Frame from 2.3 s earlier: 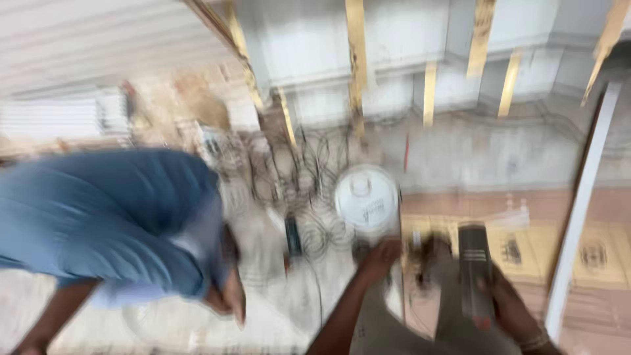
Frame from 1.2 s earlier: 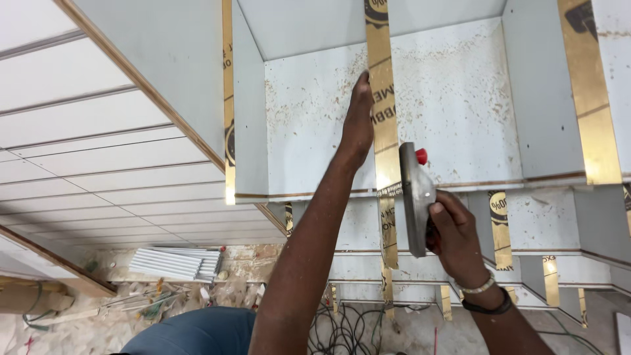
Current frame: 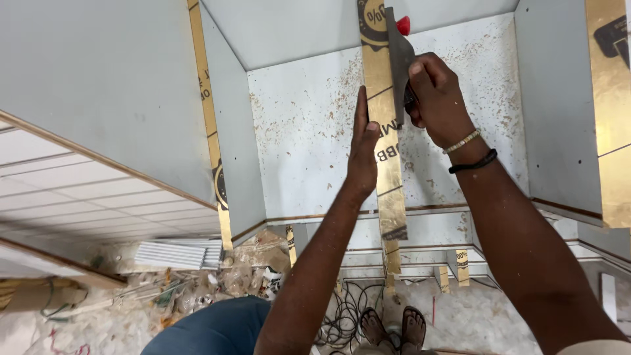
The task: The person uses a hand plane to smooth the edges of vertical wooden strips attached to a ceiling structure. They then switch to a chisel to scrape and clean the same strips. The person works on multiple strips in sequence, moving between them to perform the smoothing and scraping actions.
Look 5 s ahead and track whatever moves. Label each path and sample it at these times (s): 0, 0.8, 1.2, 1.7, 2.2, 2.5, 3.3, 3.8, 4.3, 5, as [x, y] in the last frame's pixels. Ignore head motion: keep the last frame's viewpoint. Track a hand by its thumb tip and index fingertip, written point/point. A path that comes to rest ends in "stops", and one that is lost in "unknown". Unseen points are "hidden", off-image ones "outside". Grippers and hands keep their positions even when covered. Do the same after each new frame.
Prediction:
metal hand plane with red knob: [399, 67] [410, 162] [402, 143] [394, 54] [395, 66] [406, 119] [403, 139] [405, 146] [468, 150] [415, 204]
left hand: [376, 120]/[362, 88] [370, 123]/[355, 92] [369, 122]/[355, 89] [372, 123]/[360, 96] [370, 117]/[355, 89] [373, 105]/[358, 77] [376, 130]/[362, 98] [378, 127]/[365, 96] [407, 172]/[403, 150] [372, 183]/[366, 157]
right hand: [415, 71]/[412, 91] [430, 171]/[426, 177] [414, 156]/[414, 164] [408, 53]/[405, 72] [409, 69]/[407, 81] [421, 127]/[414, 131] [415, 143]/[410, 138] [414, 152]/[411, 154] [492, 145]/[480, 161] [423, 213]/[423, 209]

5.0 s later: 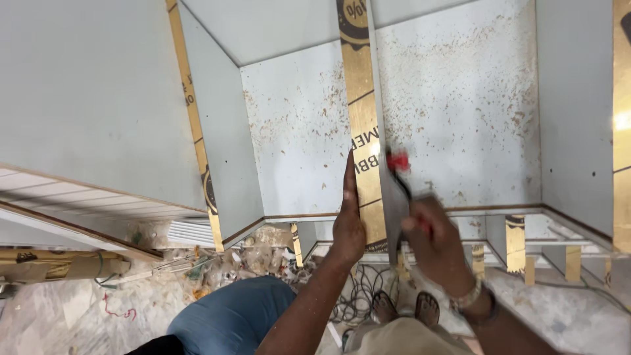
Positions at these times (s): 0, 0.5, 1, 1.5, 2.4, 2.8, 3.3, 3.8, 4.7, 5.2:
metal hand plane with red knob: [396, 205] [395, 204] [400, 215] [399, 229] [399, 231] [380, 63] [379, 24] [377, 39] [443, 179] [375, 58]
left hand: [349, 184]/[351, 152] [356, 189]/[353, 155] [356, 192]/[353, 156] [352, 192]/[349, 154] [353, 184]/[347, 148] [351, 183]/[350, 145] [355, 181]/[351, 147] [354, 171]/[348, 137] [371, 33]/[350, 21] outside
right hand: [403, 215]/[405, 211] [402, 210]/[409, 216] [411, 228]/[413, 237] [411, 248]/[407, 250] [407, 237]/[406, 232] [392, 56]/[391, 70] [395, 39]/[390, 54] [389, 40]/[384, 41] [459, 184]/[442, 182] [383, 52]/[379, 56]

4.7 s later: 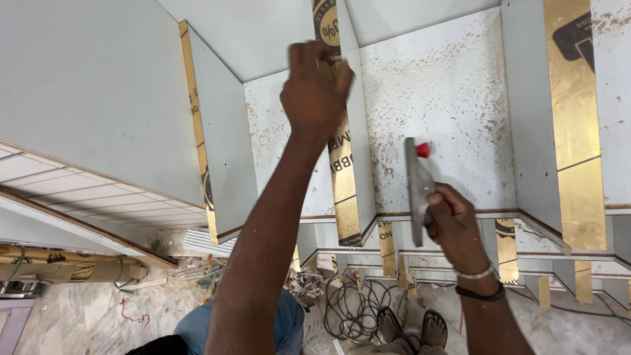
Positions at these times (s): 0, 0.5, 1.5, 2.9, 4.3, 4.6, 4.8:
metal hand plane with red knob: [418, 190] [350, 85] [418, 165] [453, 308] [353, 265] [342, 212] [347, 234]
left hand: [345, 65]/[327, 56] [306, 36]/[320, 21] [356, 86]/[323, 52] [347, 315]/[345, 251] [345, 266]/[354, 259] [334, 207]/[340, 202] [337, 233]/[344, 231]
right hand: [431, 195]/[419, 193] [355, 80]/[355, 84] [421, 164]/[414, 152] [453, 322]/[442, 287] [379, 217]/[378, 190] [367, 225]/[368, 199] [365, 223]/[366, 199]

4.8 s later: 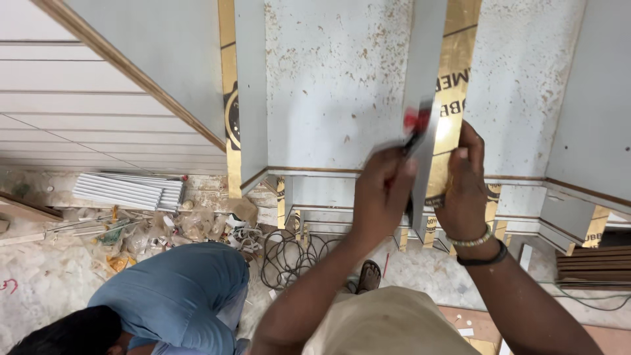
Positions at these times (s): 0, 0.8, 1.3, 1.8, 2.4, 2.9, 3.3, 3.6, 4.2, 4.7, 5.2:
metal hand plane with red knob: [420, 166] [385, 187] [360, 260] [450, 260] [464, 313] [418, 319] [415, 317] [421, 322] outside outside outside
left hand: [412, 163]/[409, 163] [356, 198]/[369, 184] [345, 265]/[349, 257] [425, 290]/[420, 253] [410, 305]/[409, 292] [411, 325]/[398, 325] [403, 317]/[397, 322] [425, 319]/[416, 327] outside outside outside
right hand: [462, 151]/[448, 126] [457, 147]/[446, 123] [356, 289]/[354, 263] [428, 276]/[423, 262] [443, 317]/[439, 311] [413, 342]/[424, 317] [417, 342]/[420, 316] [428, 344]/[431, 327] outside outside outside

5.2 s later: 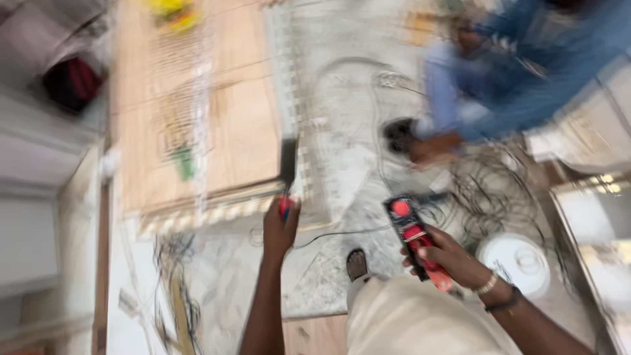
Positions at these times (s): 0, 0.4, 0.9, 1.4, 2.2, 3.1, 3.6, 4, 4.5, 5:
metal hand plane with red knob: [415, 240] [391, 263] [298, 161] [235, 183] hidden hidden hidden hidden hidden hidden
chisel with blue and pink handle: [286, 185] [349, 233] [317, 303] [330, 285] hidden hidden hidden hidden hidden hidden
left hand: [296, 203]/[291, 211] [348, 250]/[343, 254] [329, 304]/[330, 289] [316, 302]/[311, 283] outside unknown
right hand: [419, 249]/[407, 234] [382, 284]/[386, 262] [307, 186]/[309, 151] [277, 198]/[274, 166] outside unknown

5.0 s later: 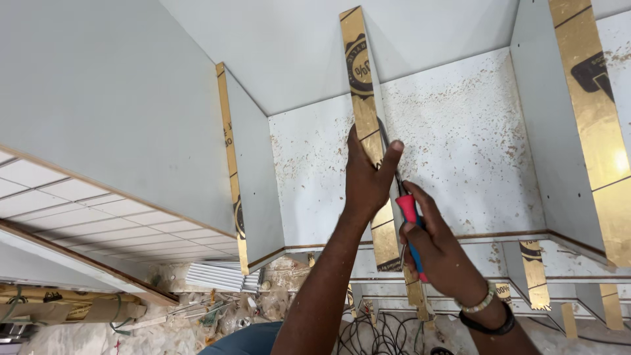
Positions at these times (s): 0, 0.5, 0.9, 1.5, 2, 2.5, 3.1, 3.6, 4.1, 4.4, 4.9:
chisel with blue and pink handle: [402, 194] [398, 186] [397, 179] [395, 178] [392, 162] [394, 172] [392, 174] [394, 173] [390, 155] [393, 157] [438, 224]
left hand: [397, 143]/[368, 121] [413, 151]/[345, 118] [402, 147]/[346, 128] [376, 148]/[364, 134] [364, 149]/[365, 136] [362, 148]/[368, 141] [365, 146]/[368, 136] [364, 148]/[368, 141] [364, 149]/[365, 140] [380, 151]/[358, 136] [381, 122]/[373, 101]
right hand: [408, 227]/[404, 185] [400, 217]/[399, 178] [398, 212]/[397, 170] [396, 208]/[394, 165] [394, 198]/[391, 156] [400, 205]/[394, 162] [396, 203]/[391, 160] [399, 203]/[393, 160] [395, 196]/[389, 155] [398, 191]/[396, 150] [434, 255]/[439, 209]

